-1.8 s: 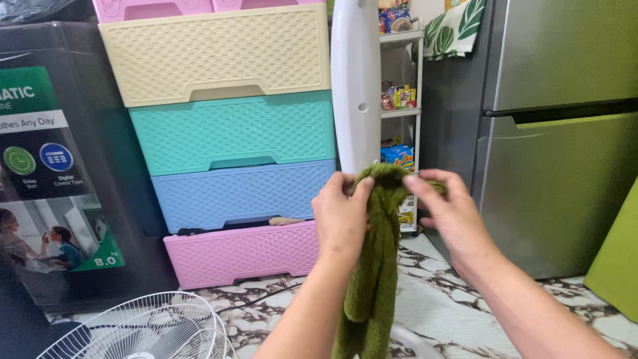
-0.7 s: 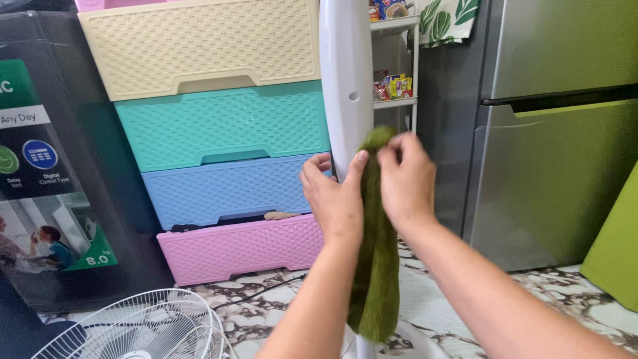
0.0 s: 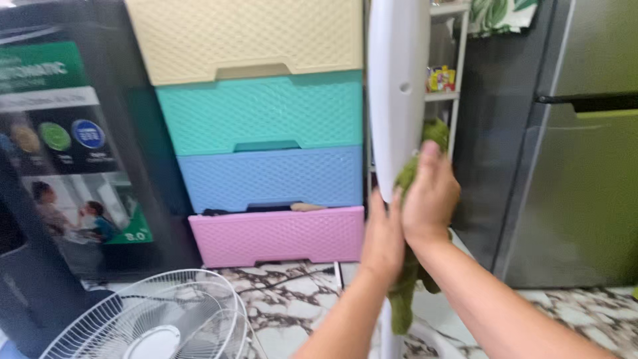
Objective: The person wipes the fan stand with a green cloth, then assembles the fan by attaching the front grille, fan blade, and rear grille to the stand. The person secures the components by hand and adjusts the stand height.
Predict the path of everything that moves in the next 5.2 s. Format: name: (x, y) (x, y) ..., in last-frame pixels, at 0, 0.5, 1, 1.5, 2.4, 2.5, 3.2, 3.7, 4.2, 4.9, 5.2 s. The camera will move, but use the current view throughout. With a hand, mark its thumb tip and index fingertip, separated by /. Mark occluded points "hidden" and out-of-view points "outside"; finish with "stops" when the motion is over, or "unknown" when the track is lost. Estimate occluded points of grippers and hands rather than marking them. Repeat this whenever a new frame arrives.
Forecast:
green cloth: (409, 254) (426, 301) (396, 250) (385, 227) (371, 222) (372, 220) (362, 243) (376, 314) (370, 293) (377, 294) outside
left hand: (397, 195)/(383, 188) (392, 300)/(388, 291) (379, 213)/(364, 195) (369, 211)/(365, 201) (358, 204)/(360, 197) (363, 204)/(365, 199) (371, 214)/(376, 210) (386, 273)/(382, 267) (383, 267)/(382, 242) (395, 294)/(388, 267) (380, 357)/(373, 335)
right hand: (432, 150)/(419, 160) (463, 242)/(446, 245) (437, 230)/(440, 205) (386, 228)/(391, 217) (378, 221)/(390, 205) (382, 219)/(394, 204) (391, 225)/(405, 209) (403, 276)/(411, 284) (398, 260)/(410, 245) (407, 270)/(417, 274) (385, 332)/(383, 335)

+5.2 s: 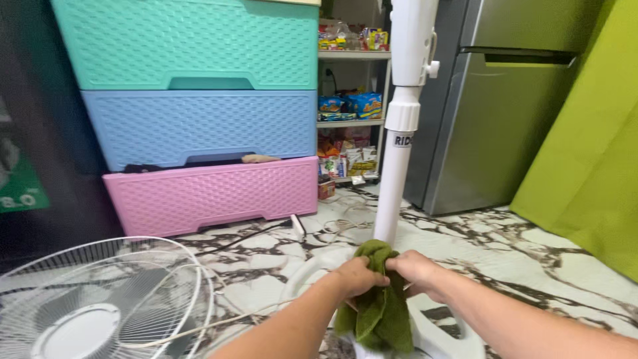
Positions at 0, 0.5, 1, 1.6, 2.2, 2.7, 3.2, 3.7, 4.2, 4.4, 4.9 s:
green cloth: (379, 304) (314, 294) (268, 281) (246, 328) outside stops
white front grille with solid hub: (80, 324) (80, 324) (80, 324) (80, 324) (80, 324) (80, 324) (80, 324) (80, 324) (80, 324) (80, 324) (101, 317)
white power cord: (214, 324) (214, 324) (214, 324) (214, 324) (214, 324) (207, 318) (194, 318) (227, 277) (230, 287) stops
left hand: (390, 280)/(374, 269) (327, 244)/(326, 239) (287, 221)/(273, 230) (264, 264)/(261, 264) (237, 291)/(227, 288) (212, 305)/(205, 299) (207, 298)/(198, 301) (258, 277)/(255, 269) (282, 293)/(278, 276) (281, 292)/(274, 269) (240, 316)/(233, 284)
right hand: (387, 261)/(382, 268) (361, 232)/(362, 242) (328, 218)/(323, 220) (269, 261)/(277, 236) (249, 296)/(250, 274) (227, 308)/(230, 298) (224, 331)/(227, 325) (246, 290)/(254, 278) (327, 312)/(326, 299) (289, 290)/(290, 260) (259, 299)/(266, 258)

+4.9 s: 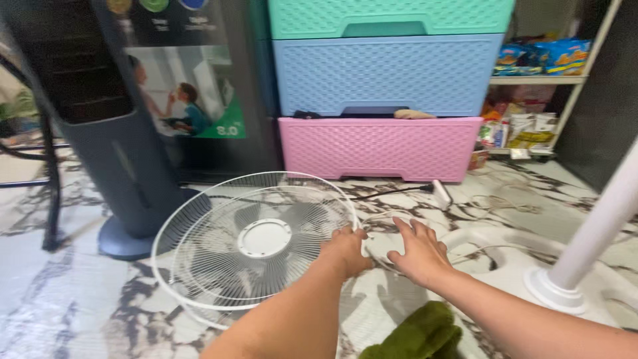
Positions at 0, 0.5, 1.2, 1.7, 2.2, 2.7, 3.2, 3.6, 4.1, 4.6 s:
white front grille with solid hub: (264, 238) (258, 238) (249, 230) (268, 240) (279, 242) (278, 233) (273, 241) (277, 233) stops
left hand: (368, 266)/(359, 234) (324, 291)/(311, 270) (338, 274)/(327, 255) (321, 257)/(310, 245) (304, 251)/(294, 240) (285, 255)/(272, 247) (276, 244)/(266, 238) (285, 253)/(271, 248) (329, 280)/(306, 262) (315, 284)/(299, 266)
right hand: (388, 255)/(396, 216) (346, 279)/(350, 262) (345, 252)/(353, 241) (353, 244)/(366, 222) (349, 248)/(362, 225) (345, 234)/(358, 207) (344, 232)/(359, 206) (351, 242)/(349, 246) (349, 255)/(343, 259) (344, 256)/(337, 259)

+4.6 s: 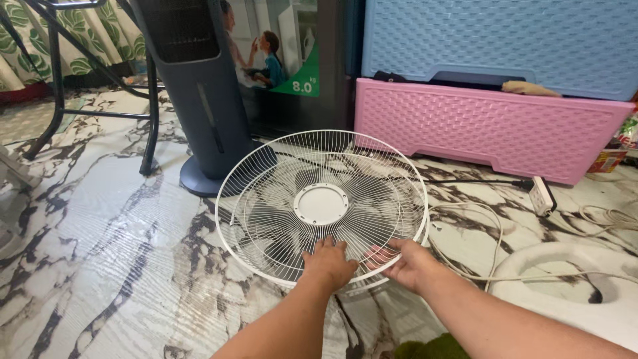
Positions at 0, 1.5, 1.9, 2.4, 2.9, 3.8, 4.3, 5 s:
white front grille with solid hub: (321, 204) (406, 178) (426, 188) (450, 185) (463, 183) (468, 184) (488, 194) (405, 200)
dark grey fan blade: (321, 216) (321, 216) (318, 204) (304, 203) (302, 206) (297, 201) (295, 182) (392, 184)
left hand: (355, 264)/(342, 242) (306, 226)/(298, 221) (327, 258)/(298, 240) (311, 249)/(281, 240) (308, 249)/(278, 240) (305, 242)/(278, 235) (307, 222)/(281, 216) (403, 222)/(370, 203)
right hand: (392, 243)/(383, 245) (492, 219)/(479, 222) (504, 246)/(491, 247) (528, 238)/(525, 240) (536, 237)/(543, 237) (552, 238)/(546, 240) (587, 249)/(581, 257) (485, 239)/(480, 248)

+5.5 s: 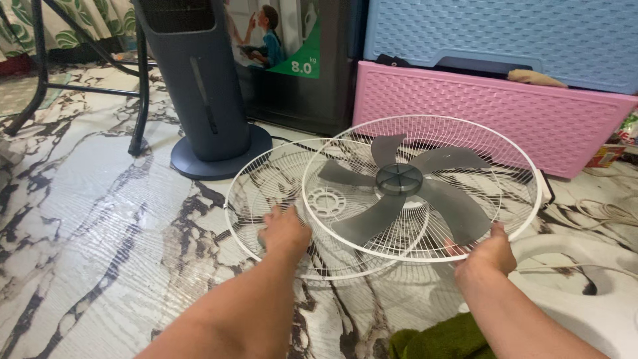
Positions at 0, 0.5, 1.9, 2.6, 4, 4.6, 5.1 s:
white front grille with solid hub: (414, 189) (416, 183) (408, 191) (410, 191) (449, 187) (470, 190) (451, 199)
white rear grille with open hub: (326, 202) (326, 202) (326, 202) (326, 202) (255, 207) (247, 189) (279, 149)
dark grey fan blade: (399, 181) (402, 172) (395, 179) (398, 178) (438, 174) (459, 177) (438, 186)
white lock nut and dark blade cap: (269, 237) hidden (298, 203) (350, 204) (367, 187) (388, 185) (392, 200)
left hand: (308, 230)/(294, 210) (297, 247)/(289, 221) (309, 207)/(290, 197) (320, 192)/(298, 177) (160, 253)/(182, 255) (146, 232)/(165, 237) (181, 197)/(206, 201)
right hand: (499, 224)/(487, 230) (498, 222)/(484, 228) (487, 219)/(471, 225) (496, 220)/(477, 229) (538, 223)/(516, 236) (564, 236)/(542, 249) (540, 232)/(521, 245)

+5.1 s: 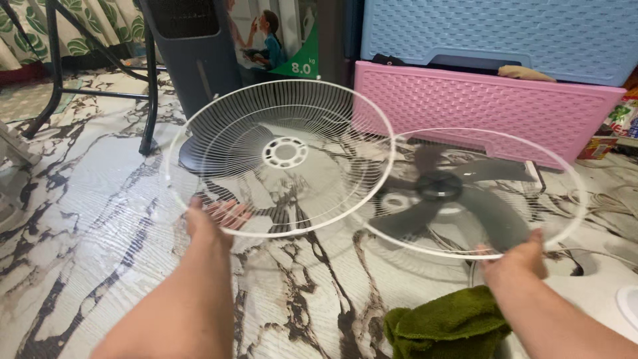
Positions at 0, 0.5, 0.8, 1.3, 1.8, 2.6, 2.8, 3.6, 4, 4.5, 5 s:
white front grille with solid hub: (451, 198) (354, 220) (353, 225) (339, 237) (339, 237) (339, 237) (339, 237) hidden hidden hidden hidden
white rear grille with open hub: (285, 153) (347, 161) (346, 163) (337, 164) (344, 168) (356, 96) outside hidden hidden hidden hidden
dark grey fan blade: (439, 186) (360, 188) (353, 191) (351, 201) (351, 201) hidden hidden hidden hidden hidden hidden
white lock nut and dark blade cap: (393, 199) (316, 206) (307, 205) (315, 219) (315, 219) hidden hidden hidden hidden hidden hidden
left hand: (196, 200)/(218, 203) (257, 192)/(277, 199) (256, 196)/(276, 204) (246, 196)/(266, 204) (250, 189)/(268, 199) (221, 67)/(227, 79) outside unknown
right hand: (539, 229)/(523, 242) (432, 222)/(417, 228) (401, 230)/(390, 240) (446, 207)/(455, 216) (427, 155)/(436, 132) (519, 90)/(498, 104) outside/(566, 9) unknown

